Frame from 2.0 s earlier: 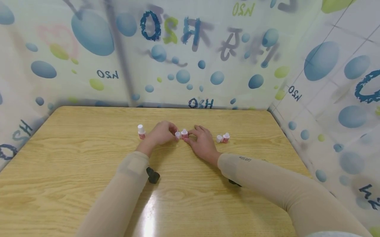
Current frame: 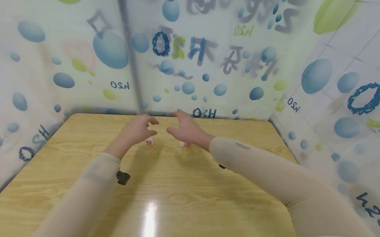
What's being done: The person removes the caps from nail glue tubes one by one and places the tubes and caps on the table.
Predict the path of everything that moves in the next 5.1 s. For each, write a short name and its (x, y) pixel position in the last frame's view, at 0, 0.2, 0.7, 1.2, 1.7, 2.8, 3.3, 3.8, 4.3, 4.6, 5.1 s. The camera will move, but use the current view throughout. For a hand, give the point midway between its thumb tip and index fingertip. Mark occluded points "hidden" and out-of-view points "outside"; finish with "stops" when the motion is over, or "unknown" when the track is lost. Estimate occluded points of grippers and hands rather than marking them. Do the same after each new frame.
left hand: (154, 129) (148, 127) (144, 133) (145, 134) (144, 134) stops
right hand: (167, 121) (157, 122) (145, 137) (144, 144) stops

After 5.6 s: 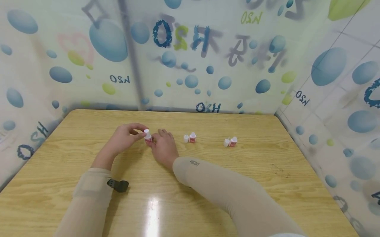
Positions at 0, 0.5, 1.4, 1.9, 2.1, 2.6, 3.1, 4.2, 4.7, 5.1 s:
white nail glue cap with brush: (147, 132) (147, 132) (147, 132) (146, 132) (146, 131) (146, 131) (147, 130) (141, 128) (137, 132) (135, 134)
left hand: (143, 132) (144, 132) (143, 132) (144, 132) (145, 132) (144, 132) (143, 131) (137, 125) (136, 132) (135, 133)

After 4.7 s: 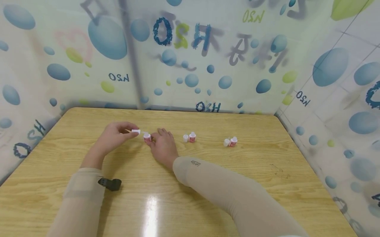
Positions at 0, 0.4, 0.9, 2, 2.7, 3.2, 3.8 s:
white nail glue cap with brush: (136, 132) (134, 133) (132, 133) (128, 129) (131, 135) (137, 139) hidden
left hand: (135, 131) (134, 132) (132, 132) (129, 127) (130, 136) (135, 141) unknown

